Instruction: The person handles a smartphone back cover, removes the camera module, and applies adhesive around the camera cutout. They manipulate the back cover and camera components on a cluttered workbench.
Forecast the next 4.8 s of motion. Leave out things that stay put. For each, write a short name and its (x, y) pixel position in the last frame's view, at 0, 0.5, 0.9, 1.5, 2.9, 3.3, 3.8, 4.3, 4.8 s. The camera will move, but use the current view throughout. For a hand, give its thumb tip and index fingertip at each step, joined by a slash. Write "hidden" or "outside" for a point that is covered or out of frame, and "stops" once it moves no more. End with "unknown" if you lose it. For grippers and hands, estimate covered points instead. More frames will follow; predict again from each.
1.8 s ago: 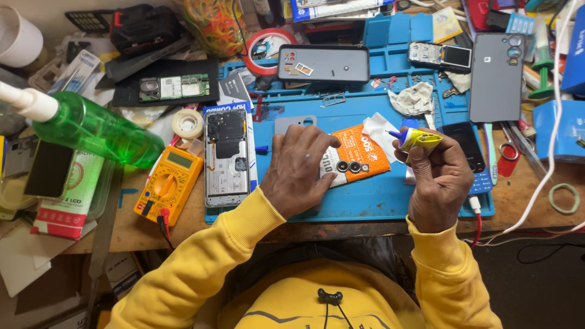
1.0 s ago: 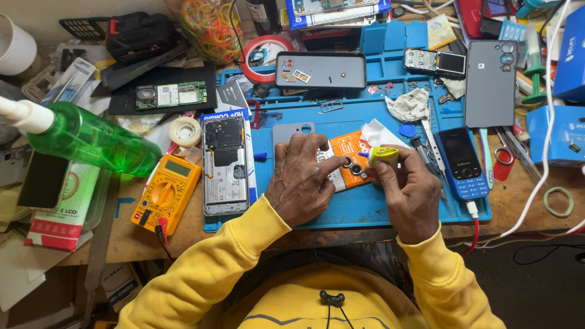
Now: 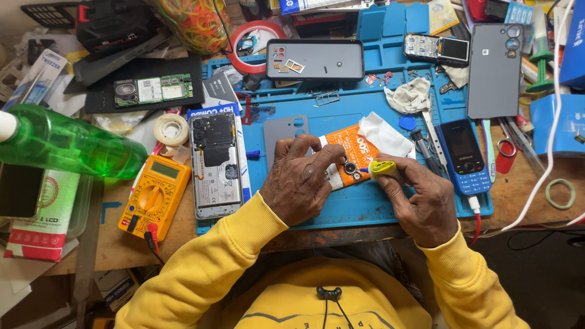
yellow glue tube with blue nozzle: (381, 167) (379, 169) (379, 167) (376, 162) (370, 157) (369, 154) (365, 152) (368, 153) (386, 153)
left hand: (322, 182)/(342, 153) (324, 183)/(341, 154) (323, 182)/(341, 153) (323, 183)/(342, 153) (320, 186)/(340, 156) (322, 186)/(340, 154) (320, 188)/(340, 154) (317, 184)/(329, 165) (315, 197)/(324, 173)
right hand: (379, 176)/(382, 157) (377, 177)/(379, 158) (377, 176)/(378, 157) (375, 171)/(378, 153) (370, 168)/(373, 152) (370, 165)/(372, 149) (365, 163)/(370, 147) (368, 161)/(371, 145) (383, 159)/(386, 147)

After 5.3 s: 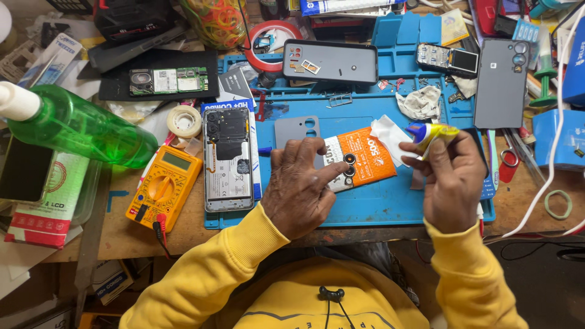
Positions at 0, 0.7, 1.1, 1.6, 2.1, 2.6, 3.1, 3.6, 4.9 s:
yellow glue tube with blue nozzle: (431, 134) (375, 152) (370, 147) (367, 144) (367, 143) (372, 144) (373, 147) (374, 150) (269, 172)
black camera lens module: (349, 170) (349, 169) (350, 167) (351, 166) (352, 166) (351, 166) (350, 165) (350, 164) (369, 167)
left hand: (325, 191)/(343, 167) (331, 187)/(348, 163) (331, 187)/(348, 158) (331, 190)/(347, 159) (332, 189)/(349, 158) (333, 188)/(349, 158) (332, 185)/(348, 157) (332, 184)/(348, 156) (256, 169)/(268, 151)
right hand: (439, 137)/(433, 132) (376, 161)/(377, 144) (373, 157)/(371, 139) (371, 155)/(369, 137) (372, 153)/(369, 137) (376, 154)/(374, 136) (378, 157)/(375, 139) (377, 158)/(376, 142) (397, 123)/(397, 114)

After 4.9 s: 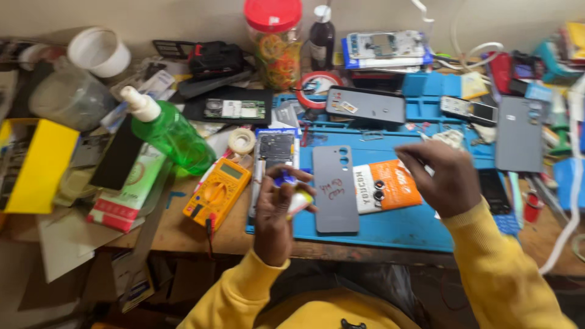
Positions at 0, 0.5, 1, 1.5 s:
yellow glue tube with blue nozzle: (294, 192) (252, 189) (255, 185) (270, 190)
small blue glue cap: hidden hidden (282, 166) (290, 145)
left hand: (285, 187)/(294, 175) (256, 184)/(257, 165) (259, 182)/(261, 163) (277, 189)/(277, 173)
right hand: (400, 157)/(399, 149) (289, 169)/(292, 170) (287, 171)/(285, 164) (299, 151)/(293, 139)

